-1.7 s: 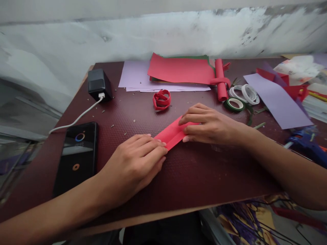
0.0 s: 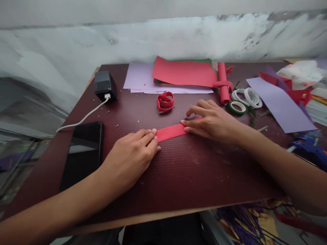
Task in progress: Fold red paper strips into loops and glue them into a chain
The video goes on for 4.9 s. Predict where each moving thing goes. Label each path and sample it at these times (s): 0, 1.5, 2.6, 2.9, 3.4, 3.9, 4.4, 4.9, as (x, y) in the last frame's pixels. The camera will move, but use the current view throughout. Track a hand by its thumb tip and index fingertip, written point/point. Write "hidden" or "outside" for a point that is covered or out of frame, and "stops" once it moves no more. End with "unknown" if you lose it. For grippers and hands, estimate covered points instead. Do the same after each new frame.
folded red paper strip: (170, 132) (169, 136) (170, 137) (171, 137) (171, 139) (173, 141) (173, 142) (176, 140)
left hand: (160, 148)/(159, 139) (159, 143)/(155, 145) (158, 137)/(160, 138) (161, 140)/(160, 143) (161, 143)/(161, 143) (161, 145)/(163, 144) (161, 144)/(164, 144) (164, 146)/(166, 146)
right hand: (185, 129)/(181, 125) (179, 137)/(180, 137) (181, 132)/(185, 133) (180, 135)/(184, 134) (181, 140)/(181, 138) (183, 141)/(182, 139) (179, 142)/(179, 139) (189, 139)/(188, 141)

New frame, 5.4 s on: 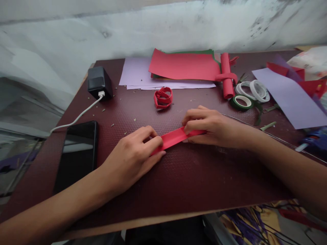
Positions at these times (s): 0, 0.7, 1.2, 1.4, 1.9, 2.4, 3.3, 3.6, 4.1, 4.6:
folded red paper strip: (173, 137) (175, 133) (179, 130) (181, 112) (191, 113) (185, 117) (180, 125) (185, 120) (189, 119) (186, 121)
left hand: (163, 150)/(161, 149) (158, 141)/(164, 138) (162, 142)/(168, 141) (160, 137)/(164, 135) (167, 143)/(173, 141) (167, 145)/(172, 146) (167, 146)/(170, 147) (166, 144)/(170, 145) (167, 145)/(173, 144) (168, 145)/(173, 145)
right hand: (185, 138)/(188, 138) (194, 127)/(195, 127) (197, 117)/(199, 111) (214, 89)/(200, 79) (171, 138)/(172, 139) (175, 128)/(177, 129) (192, 96)/(189, 111) (211, 72)/(202, 95) (173, 130)/(175, 135) (181, 106)/(191, 134)

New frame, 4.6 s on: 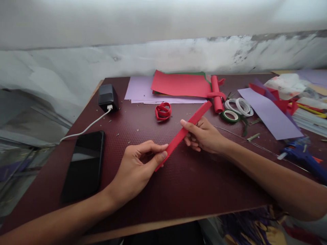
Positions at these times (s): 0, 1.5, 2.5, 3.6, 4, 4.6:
folded red paper strip: (183, 133) (181, 123) (184, 139) (172, 116) (178, 121) (186, 142)
left hand: (169, 153)/(173, 153) (175, 161)/(173, 144) (179, 172)/(179, 153) (175, 158)/(170, 141) (180, 167)/(176, 145) (181, 182)/(182, 165)
right hand: (179, 121)/(188, 144) (171, 161)/(174, 158) (192, 106)/(200, 116) (166, 162)/(177, 162) (170, 145)/(181, 151) (191, 106)/(200, 116)

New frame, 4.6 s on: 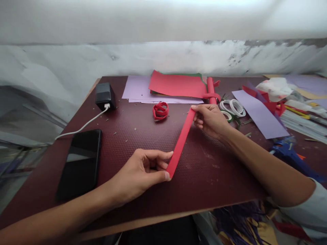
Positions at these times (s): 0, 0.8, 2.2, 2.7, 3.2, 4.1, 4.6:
folded red paper strip: (182, 141) (170, 134) (177, 129) (175, 135) (167, 138) (158, 157) (158, 158)
left hand: (177, 179)/(178, 163) (156, 150)/(162, 141) (166, 149)/(160, 153) (172, 154)/(162, 162) (161, 143)/(156, 140) (157, 142)/(129, 117) (161, 144)/(137, 122)
right hand: (187, 106)/(196, 116) (193, 112)/(195, 113) (178, 139)/(176, 138) (188, 107)/(193, 121) (182, 123)/(183, 120) (175, 183)/(162, 180) (174, 179)/(163, 178)

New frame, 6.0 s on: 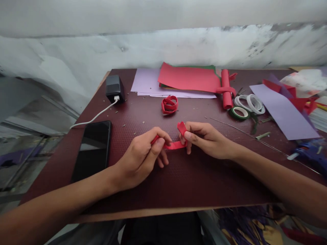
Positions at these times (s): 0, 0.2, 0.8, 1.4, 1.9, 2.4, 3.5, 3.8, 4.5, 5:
folded red paper strip: (174, 146) (172, 149) (171, 146) (171, 134) (166, 130) (161, 123) (166, 121) (162, 121) (169, 144) (169, 147)
linked red paper loops: (170, 105) (170, 105) (170, 105) (170, 105) (168, 106) (185, 100) (187, 107) (176, 113) (170, 127) (174, 128)
left hand: (164, 138)/(170, 144) (162, 139)/(169, 143) (179, 157)/(179, 149) (175, 151)/(166, 150) (167, 146)/(165, 146) (164, 140)/(162, 138) (164, 144)/(164, 140) (164, 142)/(164, 137) (167, 148)/(170, 149) (168, 151)/(168, 155)
right hand: (183, 135)/(187, 144) (182, 143)/(190, 150) (182, 140)/(188, 150) (184, 124)/(180, 126) (169, 107)/(166, 101) (185, 91)/(187, 95) (188, 97)/(195, 97) (183, 104)/(189, 103) (180, 158)/(175, 152) (177, 147)/(176, 149)

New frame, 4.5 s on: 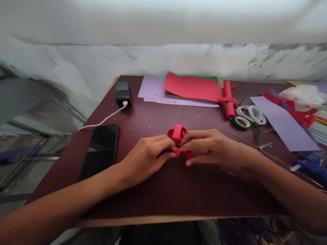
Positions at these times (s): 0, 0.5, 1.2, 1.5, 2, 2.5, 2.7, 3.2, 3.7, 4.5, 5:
folded red paper strip: (176, 150) (175, 153) (173, 149) (173, 151) (178, 155) (182, 157) (187, 164) (189, 168) (182, 161) (179, 151) (177, 148)
linked red paper loops: (178, 133) (181, 135) (180, 136) (180, 136) (183, 138) (183, 140) (185, 146) (190, 150) (191, 148) (192, 131) (185, 130)
left hand: (174, 153)/(177, 154) (174, 156)/(174, 160) (173, 154)/(171, 156) (171, 153)/(173, 151) (173, 152)/(173, 158) (173, 157)/(180, 163) (179, 163)/(182, 167) (181, 169)/(179, 173) (173, 160)/(180, 166) (169, 154)/(174, 163) (169, 154)/(174, 160)
right hand: (187, 164)/(182, 157) (183, 153)/(182, 155) (184, 154)/(181, 157) (184, 154)/(179, 156) (184, 158)/(184, 153) (182, 161)/(187, 157) (183, 148)/(181, 145) (181, 152)/(180, 156) (197, 161)/(184, 144) (202, 137)/(192, 126) (197, 139)/(189, 138)

